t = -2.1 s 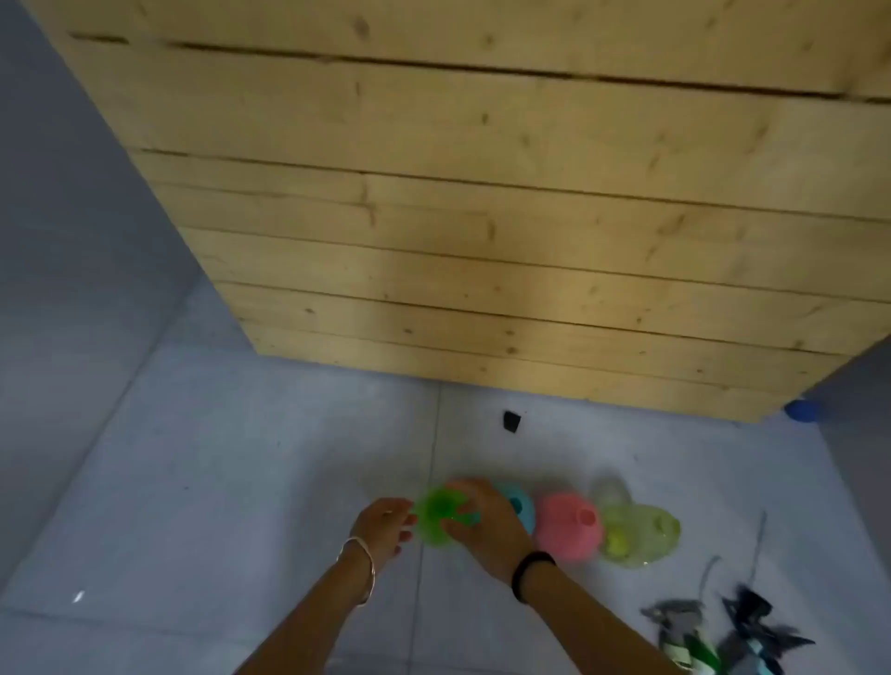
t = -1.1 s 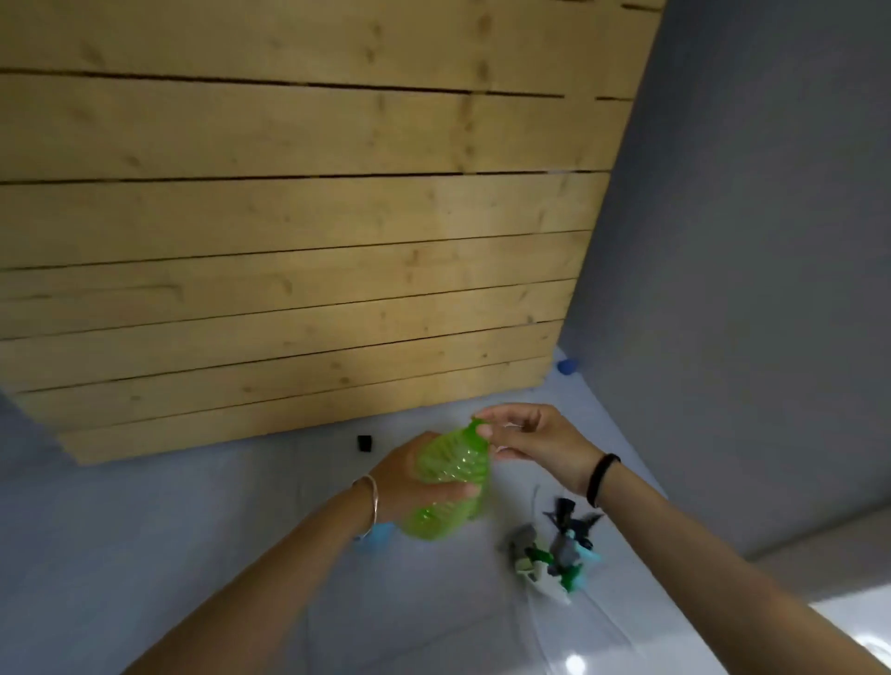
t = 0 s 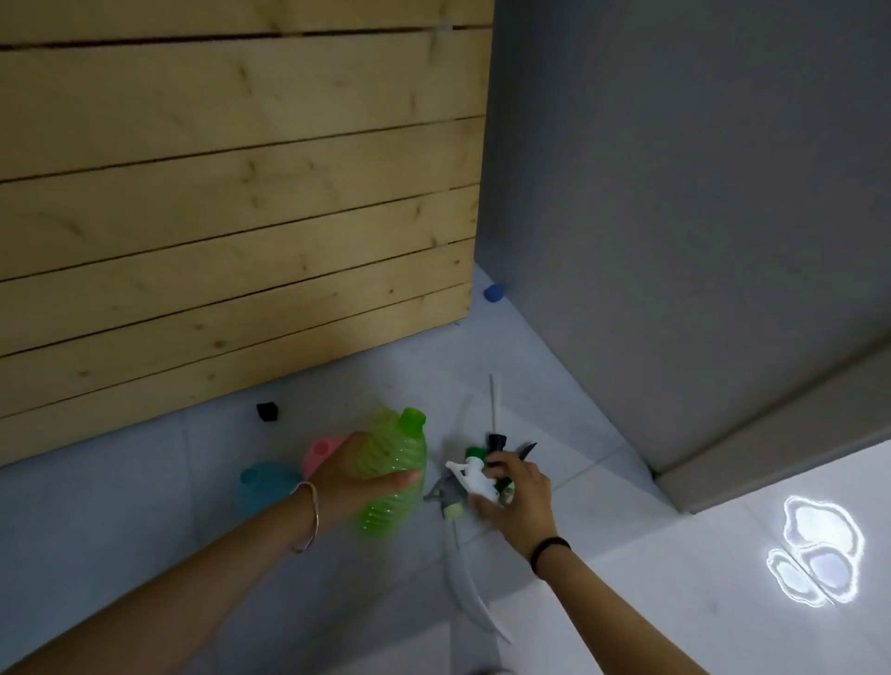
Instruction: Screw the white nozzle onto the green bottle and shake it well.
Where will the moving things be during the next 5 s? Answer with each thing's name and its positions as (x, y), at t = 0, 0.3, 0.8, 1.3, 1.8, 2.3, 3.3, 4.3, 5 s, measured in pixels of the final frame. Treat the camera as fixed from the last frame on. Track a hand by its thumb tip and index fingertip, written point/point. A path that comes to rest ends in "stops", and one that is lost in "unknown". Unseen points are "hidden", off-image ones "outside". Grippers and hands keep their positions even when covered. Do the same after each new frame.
green ribbed bottle: (391, 473) (365, 435) (237, 501) (261, 544) (236, 584) (235, 468) (225, 485) (227, 476) (157, 523)
white spray nozzle with green collar: (480, 475) (510, 340) (702, 235) (551, 299) (453, 303) (543, 295) (521, 293) (539, 307) (514, 340)
left hand: (418, 477)/(396, 448) (399, 451)/(377, 410) (270, 576)/(196, 465) (296, 654)/(238, 492) outside/(231, 442) (77, 545)/(237, 421) outside/(234, 467) outside/(226, 439) outside/(134, 452)
right hand: (469, 498)/(482, 469) (535, 353)/(512, 344) (819, 205)/(758, 257) (581, 314)/(515, 293) (251, 509)/(297, 373) (390, 366)/(385, 317) (348, 367)/(350, 317) (349, 352)/(376, 296) (291, 347)/(313, 296)

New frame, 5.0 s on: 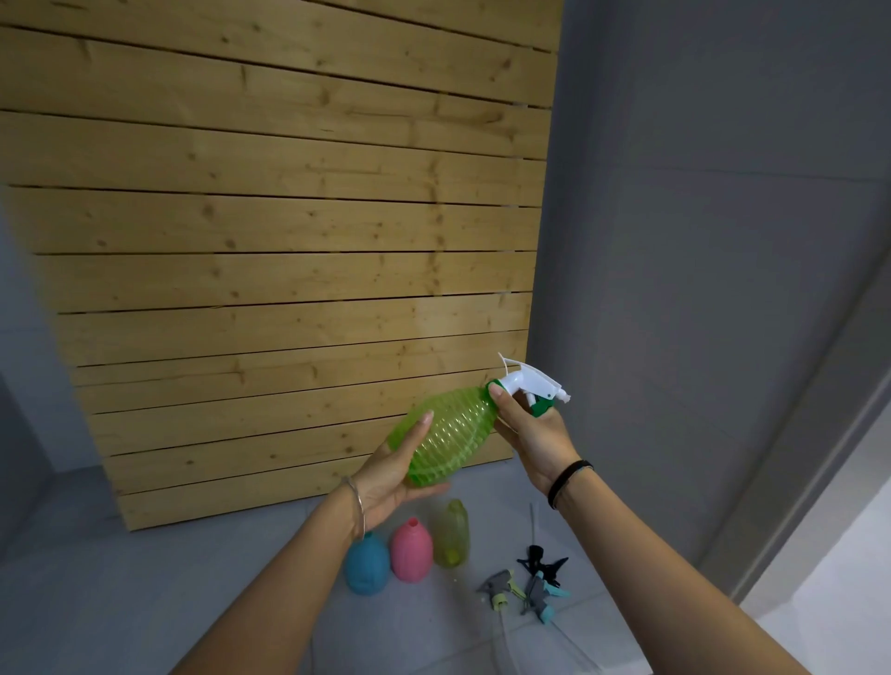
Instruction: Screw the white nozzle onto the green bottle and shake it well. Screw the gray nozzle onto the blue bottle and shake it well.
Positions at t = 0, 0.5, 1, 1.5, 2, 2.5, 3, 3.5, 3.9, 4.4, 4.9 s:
green ribbed bottle: (445, 434) (435, 415) (377, 439) (326, 491) (307, 530) (318, 577) (322, 573) stops
white spray nozzle with green collar: (532, 384) (527, 375) (412, 346) (320, 435) (299, 491) (317, 535) (320, 531) (319, 523) stops
blue bottle: (366, 564) (366, 564) (366, 564) (366, 564) (366, 564) (366, 564) (367, 563) (365, 534) (430, 489) (482, 554) (491, 593)
left hand: (435, 414)/(446, 414) (439, 415)/(417, 401) (363, 418)/(387, 433) (311, 414)/(328, 427) (305, 483)/(303, 472) (320, 527)/(316, 515) (324, 523)/(318, 514) (330, 504)/(297, 493) (440, 506)/(419, 462) (503, 568)/(481, 531) (510, 599)/(489, 567)
right hand: (491, 389)/(489, 384) (483, 377)/(481, 373) (403, 350)/(398, 353) (329, 399)/(303, 413) (324, 455)/(320, 463) (369, 545)/(368, 529) (362, 538)/(363, 531) (366, 507)/(370, 502) (444, 450)/(445, 450) (540, 534)/(540, 532) (530, 611)/(539, 606)

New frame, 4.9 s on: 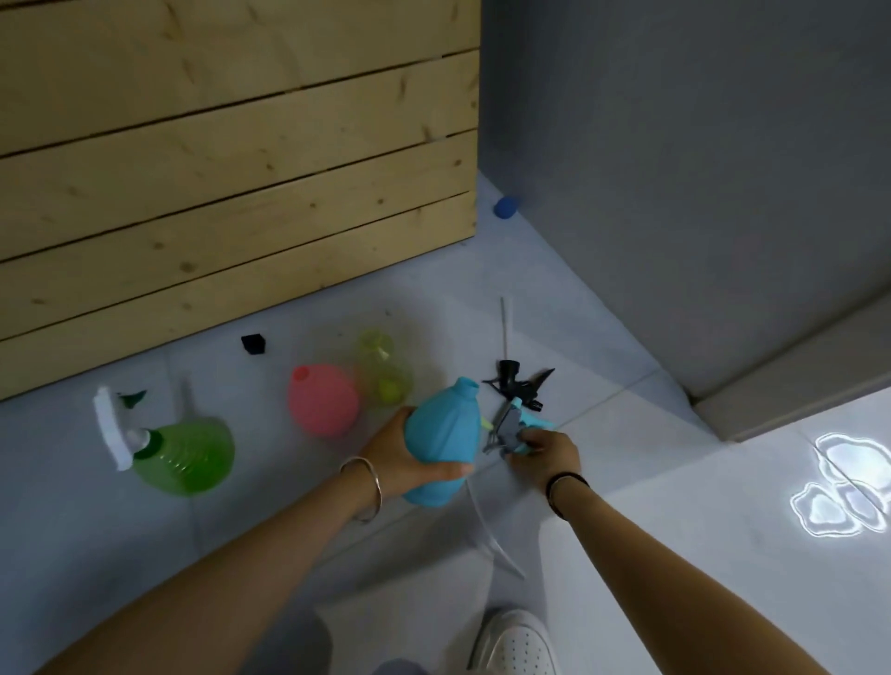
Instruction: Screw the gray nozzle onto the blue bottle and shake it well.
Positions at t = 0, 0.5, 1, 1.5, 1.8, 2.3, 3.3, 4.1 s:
blue bottle: (444, 440) (398, 368) (111, 386) outside outside outside outside outside
gray spray nozzle with blue trigger: (515, 429) (529, 257) hidden hidden hidden hidden hidden hidden
left hand: (466, 470)/(435, 415) (427, 405)/(386, 328) (68, 532)/(57, 303) outside unknown
right hand: (501, 450)/(514, 436) (509, 292)/(517, 287) unknown

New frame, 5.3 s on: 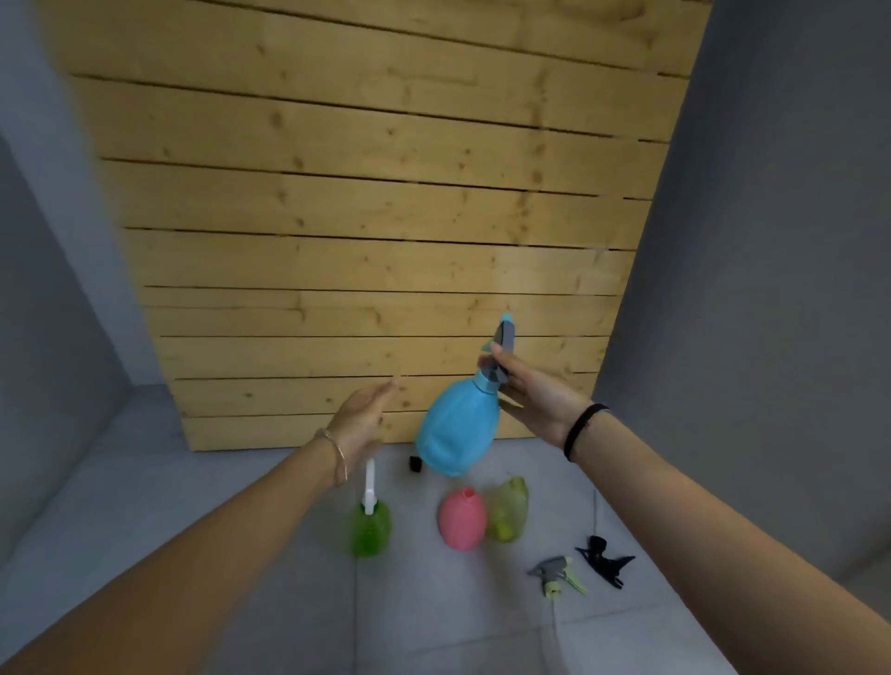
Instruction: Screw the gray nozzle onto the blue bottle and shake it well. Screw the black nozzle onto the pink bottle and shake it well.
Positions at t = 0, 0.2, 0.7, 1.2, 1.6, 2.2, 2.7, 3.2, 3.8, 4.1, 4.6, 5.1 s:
blue bottle: (458, 426) (434, 464) (415, 512) (415, 523) (416, 528) stops
gray spray nozzle with blue trigger: (501, 348) (453, 397) (420, 459) (413, 475) (420, 483) stops
pink bottle: (462, 518) (462, 518) (462, 518) (462, 518) (462, 518) (461, 518) (499, 478) (547, 545) (555, 567) (559, 560) (578, 483) (564, 435)
black spray nozzle: (604, 561) (604, 561) (604, 561) (604, 561) (604, 561) (604, 561) (604, 561) (604, 561) (602, 562) (600, 557) (678, 490) (724, 392)
left hand: (396, 376)/(399, 382) (362, 419)/(363, 440) (372, 465)/(361, 485) (373, 478)/(365, 501) (371, 476)/(364, 502) (372, 460)/(352, 467) (512, 492)/(483, 433) (561, 560)/(544, 517) (575, 577)/(553, 540) (579, 569)/(557, 535) (604, 495)/(575, 456) (585, 452)/(544, 413)
right hand: (488, 348)/(475, 363) (437, 407)/(436, 419) (410, 469)/(409, 477) (402, 487)/(404, 486) (409, 499)/(410, 494) (466, 502)/(458, 495) (517, 451)/(516, 443) (574, 505)/(572, 497) (605, 561)/(624, 565) (610, 553)/(619, 564) (699, 483)/(697, 485) (703, 403)/(701, 398)

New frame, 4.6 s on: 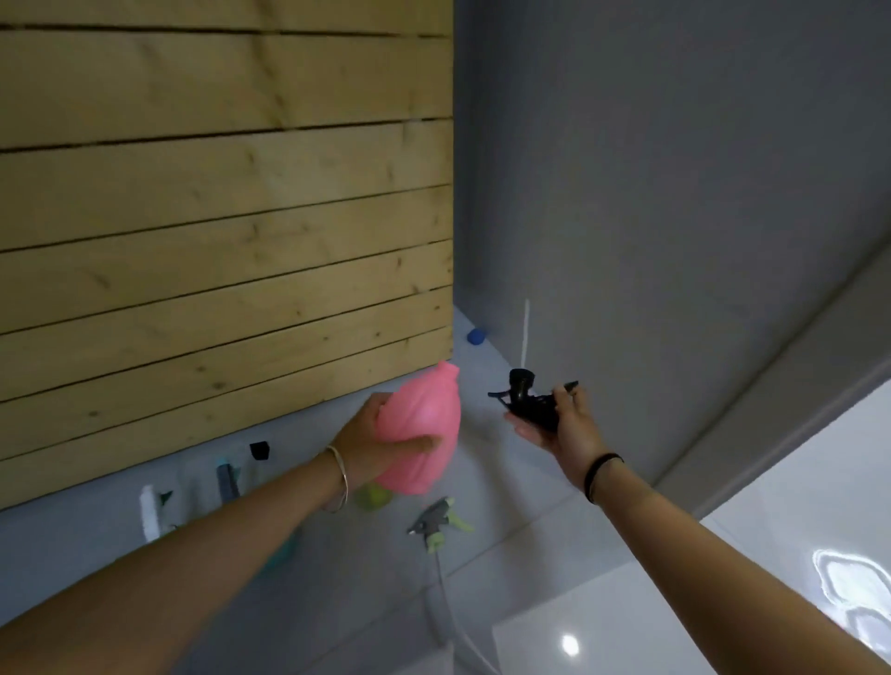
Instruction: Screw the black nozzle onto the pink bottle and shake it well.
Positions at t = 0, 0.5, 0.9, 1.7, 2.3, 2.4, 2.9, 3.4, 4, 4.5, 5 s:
pink bottle: (419, 430) (326, 404) (268, 448) (304, 482) (322, 414) (308, 404) (311, 433) (331, 401) (326, 405) (310, 409) (258, 377)
black spray nozzle: (532, 402) (529, 275) (532, 312) (473, 332) (462, 284) (482, 289) (477, 301) (488, 301) (485, 294) (459, 282) (410, 267)
left hand: (439, 442)/(409, 398) (350, 420)/(301, 370) (303, 476)/(255, 384) (325, 521)/(289, 401) (206, 359)/(290, 386) (233, 363)/(279, 355) (214, 363)/(306, 374) (295, 415)/(271, 351) (304, 417)/(266, 352) (253, 373)/(264, 373) (218, 376)/(165, 324)
right hand: (554, 387)/(551, 391) (502, 299)/(506, 291) (523, 297)/(510, 301) (463, 320)/(452, 317) (405, 360)/(418, 327) (425, 342)/(434, 328) (424, 332)/(432, 336) (439, 323)/(444, 337) (434, 321)/(433, 328) (410, 328)/(414, 327) (360, 299)/(372, 313)

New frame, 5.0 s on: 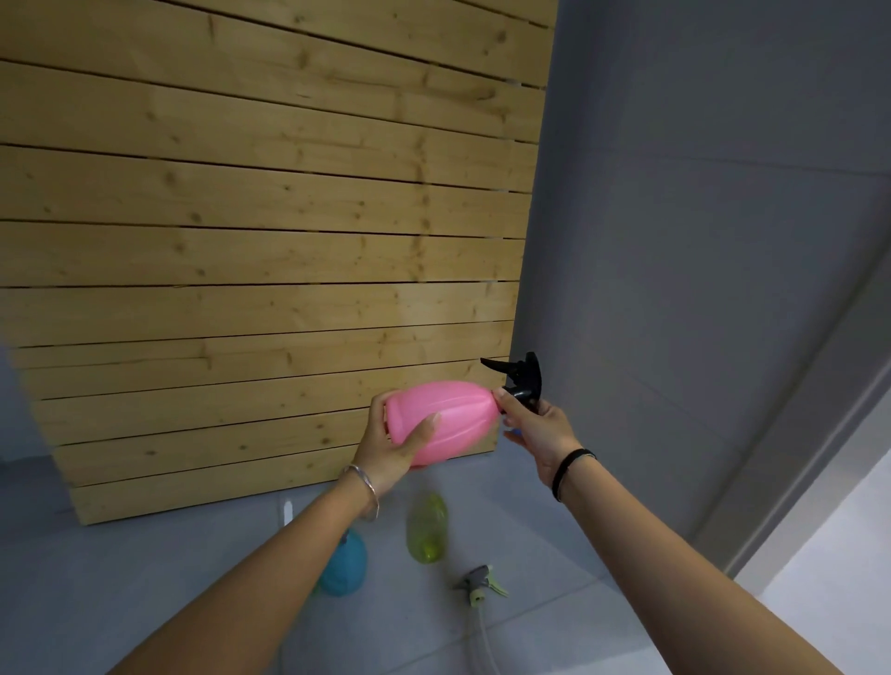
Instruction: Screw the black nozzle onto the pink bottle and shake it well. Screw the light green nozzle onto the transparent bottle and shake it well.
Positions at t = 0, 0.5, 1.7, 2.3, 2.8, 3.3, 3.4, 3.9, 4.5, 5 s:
pink bottle: (441, 420) (398, 451) (385, 548) stops
black spray nozzle: (519, 379) (432, 388) (385, 504) (391, 504) (391, 504) (391, 504) (391, 504) (391, 504) (391, 504) hidden
transparent yellowish bottle: (427, 526) (427, 526) (427, 526) (427, 526) (434, 525) (448, 532) (444, 550) (420, 589) (430, 554) (439, 483)
gray spray nozzle with light green trigger: (479, 583) (479, 583) (479, 583) (479, 583) (479, 583) (479, 583) (479, 583) (477, 581) (503, 537) (556, 368)
left hand: (432, 416)/(404, 390) (348, 432)/(327, 428) (346, 498)/(325, 496) (344, 493)/(326, 493) (383, 472)/(369, 460) (473, 538)/(456, 502) (469, 551)/(452, 523) (448, 582)/(432, 556) (459, 552)/(439, 527) (472, 487)/(447, 455)
right hand: (495, 390)/(494, 397) (434, 380)/(418, 400) (382, 509)/(380, 520) (420, 487)/(424, 478) (440, 504)/(445, 498) (476, 485)/(474, 485) (481, 499)/(475, 502) (470, 579)/(493, 585) (491, 552)/(503, 543) (538, 371)/(556, 371)

